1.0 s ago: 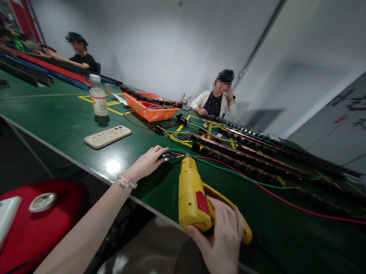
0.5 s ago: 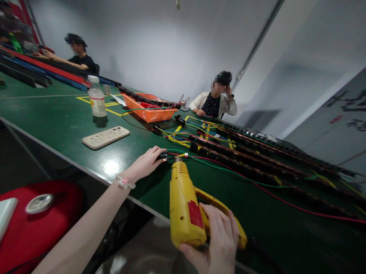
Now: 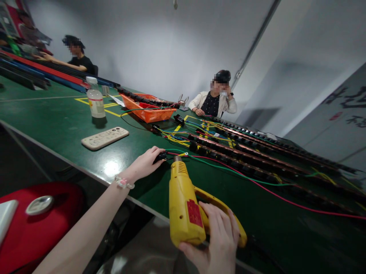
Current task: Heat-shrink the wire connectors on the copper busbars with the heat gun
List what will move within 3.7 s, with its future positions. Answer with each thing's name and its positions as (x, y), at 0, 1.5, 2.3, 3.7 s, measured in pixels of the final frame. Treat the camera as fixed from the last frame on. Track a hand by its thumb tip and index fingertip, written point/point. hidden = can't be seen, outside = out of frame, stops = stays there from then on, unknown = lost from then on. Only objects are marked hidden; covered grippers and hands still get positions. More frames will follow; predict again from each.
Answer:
yellow heat gun: (189, 209) (189, 209) (195, 198) (192, 201)
black wired connector block: (161, 157) (160, 155) (160, 155) (161, 149)
left hand: (164, 160)/(167, 152) (162, 158)/(166, 151) (163, 158)/(167, 150) (160, 151)/(167, 146)
right hand: (176, 244)/(202, 205) (178, 247)/(201, 206) (185, 225)/(205, 199) (183, 230)/(204, 199)

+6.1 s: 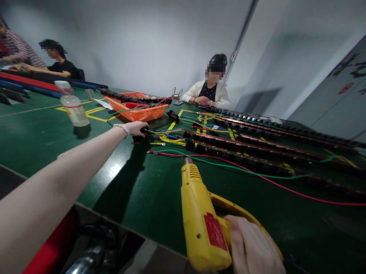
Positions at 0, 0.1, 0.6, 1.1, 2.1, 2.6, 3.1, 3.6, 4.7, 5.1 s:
yellow heat gun: (206, 221) (206, 222) (204, 221) (234, 241) (200, 230) (215, 226) (232, 223) hidden (186, 226) (210, 226)
black wired connector block: (144, 129) (144, 130) (126, 117) (174, 164) (172, 159) (170, 160) (170, 160) (170, 159) stops
left hand: (146, 133)/(147, 126) (144, 135)/(147, 129) (131, 124)/(131, 112) (175, 171)/(184, 160) (176, 165)/(179, 157) (175, 166)/(178, 158) (174, 167)/(177, 157) (174, 167)/(177, 157) (168, 162)/(177, 152) (169, 164)/(177, 153)
right hand: (232, 227)/(224, 222) (233, 226)/(224, 221) (231, 227)/(224, 224) (272, 255)/(257, 243) (231, 237)/(224, 232) (253, 235)/(252, 237) (281, 247)/(270, 240) unknown

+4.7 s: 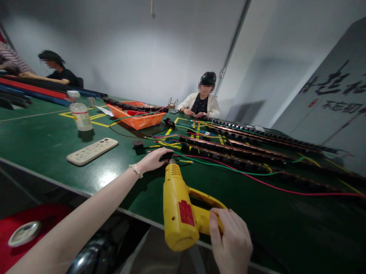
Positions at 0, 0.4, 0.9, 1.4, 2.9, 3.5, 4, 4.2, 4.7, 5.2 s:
yellow heat gun: (182, 209) (202, 209) (212, 211) (195, 206) (212, 211) (199, 210) (175, 210) (175, 210) (201, 213) (214, 215)
right hand: (211, 215)/(210, 215) (233, 220)/(231, 219) (244, 223)/(240, 221) (224, 222)/(225, 222) (248, 224)/(242, 219) (230, 227)/(230, 227) (207, 219)/(206, 218) (209, 218)/(207, 217) (238, 224)/(232, 219) (251, 229)/(245, 223)

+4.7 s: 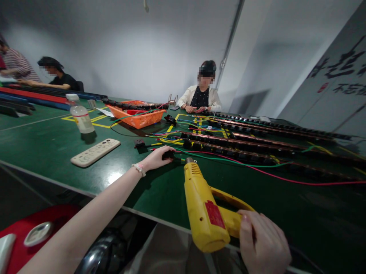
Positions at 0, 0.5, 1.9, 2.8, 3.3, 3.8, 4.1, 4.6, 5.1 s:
yellow heat gun: (206, 209) (220, 210) (178, 206) (210, 199) (218, 198) (193, 201) (180, 201) (191, 201) (216, 205)
left hand: (172, 160)/(176, 152) (172, 160)/(176, 152) (170, 160)/(176, 149) (170, 159)/(175, 151) (170, 160)/(175, 150) (171, 156)/(176, 151) (170, 150)/(174, 149) stops
right hand: (246, 219)/(239, 214) (259, 223)/(253, 217) (200, 223)/(205, 203) (202, 219)/(216, 192) (208, 216)/(228, 193) (178, 222)/(203, 194) (164, 227)/(189, 194) (179, 232)/(199, 195) (210, 230)/(224, 201)

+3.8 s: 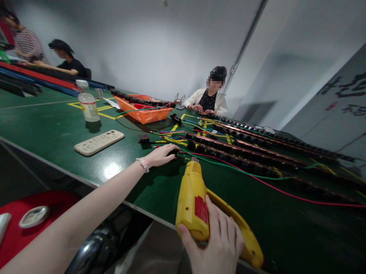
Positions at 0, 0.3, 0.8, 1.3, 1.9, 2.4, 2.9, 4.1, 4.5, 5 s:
yellow heat gun: (197, 204) (183, 203) (194, 204) (220, 212) (208, 210) (180, 204) (190, 206) (212, 208) (186, 204) (178, 203)
right hand: (179, 223)/(207, 199) (165, 227)/(193, 197) (181, 234)/(204, 199) (212, 236)/(228, 208) (194, 229)/(219, 206) (161, 231)/(191, 197) (174, 235)/(200, 200) (198, 225)/(224, 202) (168, 228)/(197, 199) (157, 239)/(189, 198)

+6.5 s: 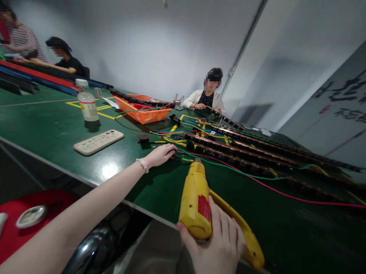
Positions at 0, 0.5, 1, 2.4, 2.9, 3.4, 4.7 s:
yellow heat gun: (200, 203) (179, 200) (183, 200) (213, 203) (213, 203) (213, 203) (225, 219)
black wired connector block: (172, 154) (171, 154) (170, 151) (144, 138) (143, 127) (147, 128) (146, 131)
left hand: (175, 152)/(178, 152) (174, 151)/(177, 150) (173, 146)/(174, 147) (144, 136)/(146, 135) (145, 126)/(145, 127) (148, 129)/(150, 126) (176, 158)/(180, 148)
right hand: (180, 222)/(210, 200) (158, 223)/(190, 195) (163, 228)/(193, 194) (197, 225)/(222, 201) unknown

